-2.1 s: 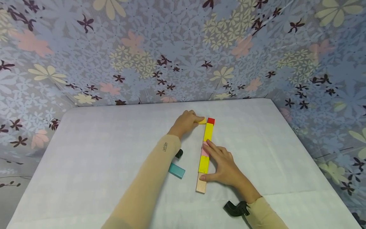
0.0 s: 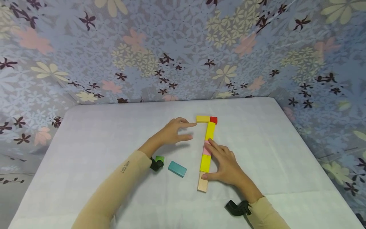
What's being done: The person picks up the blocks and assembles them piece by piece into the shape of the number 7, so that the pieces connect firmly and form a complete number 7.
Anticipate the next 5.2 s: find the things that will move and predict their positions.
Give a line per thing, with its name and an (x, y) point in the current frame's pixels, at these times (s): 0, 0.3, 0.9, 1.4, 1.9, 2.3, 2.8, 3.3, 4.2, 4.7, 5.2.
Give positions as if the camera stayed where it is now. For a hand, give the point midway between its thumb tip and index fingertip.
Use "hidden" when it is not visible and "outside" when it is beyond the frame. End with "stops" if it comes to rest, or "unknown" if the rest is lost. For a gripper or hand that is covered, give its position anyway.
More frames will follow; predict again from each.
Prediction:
teal rectangular block: (177, 169) (177, 169) (178, 160) (182, 130) (186, 119) stops
small green block: (160, 160) (160, 160) (160, 160) (160, 160) (170, 146) (171, 144) (171, 144) (171, 144) (170, 144) (172, 134) (176, 119)
left hand: (199, 131) (192, 155) (188, 161) (191, 131) (195, 120) (197, 120) (197, 119) (191, 117) (178, 144) (180, 135) (184, 120)

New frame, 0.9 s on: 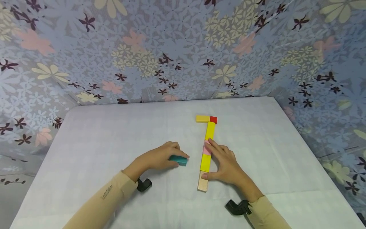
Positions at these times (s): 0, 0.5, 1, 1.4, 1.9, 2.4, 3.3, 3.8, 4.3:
teal rectangular block: (178, 160) (182, 130) (186, 119) stops
small green block: (160, 160) (160, 160) (170, 146) (171, 144) (171, 144) (171, 144) (170, 144) (172, 134) (176, 119)
left hand: (188, 161) (191, 130) (195, 120) (197, 120) (197, 119) (190, 117) (178, 144) (180, 135) (184, 120)

